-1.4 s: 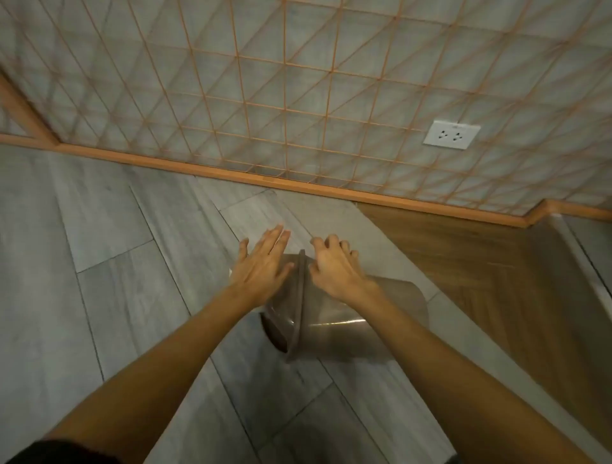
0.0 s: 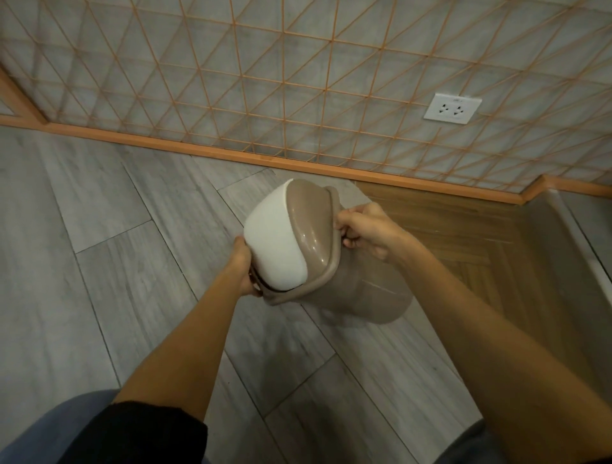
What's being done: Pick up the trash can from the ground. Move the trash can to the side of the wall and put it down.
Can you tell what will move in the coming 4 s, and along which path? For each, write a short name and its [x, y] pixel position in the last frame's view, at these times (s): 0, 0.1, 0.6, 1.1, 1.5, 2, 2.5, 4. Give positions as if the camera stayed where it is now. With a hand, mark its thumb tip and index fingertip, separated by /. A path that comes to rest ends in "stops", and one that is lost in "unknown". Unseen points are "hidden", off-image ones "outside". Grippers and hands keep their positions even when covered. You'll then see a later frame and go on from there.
brown trash can with white swing lid: [323, 256] [328, 251] [354, 234] [365, 239] [367, 239] [368, 219] [370, 180] [371, 154]
left hand: [247, 233]/[264, 254] [260, 223]/[276, 245] [302, 185]/[312, 217] [331, 193]/[326, 226] [354, 267]/[333, 213] [350, 244]/[333, 190] [354, 187]/[342, 161] [353, 146]/[332, 134]
right hand: [336, 229]/[338, 225] [353, 221]/[355, 219] [414, 232]/[411, 230] [431, 241]/[417, 233] [407, 278]/[412, 229] [401, 259]/[410, 209] [398, 201]/[403, 176] [399, 161]/[411, 157]

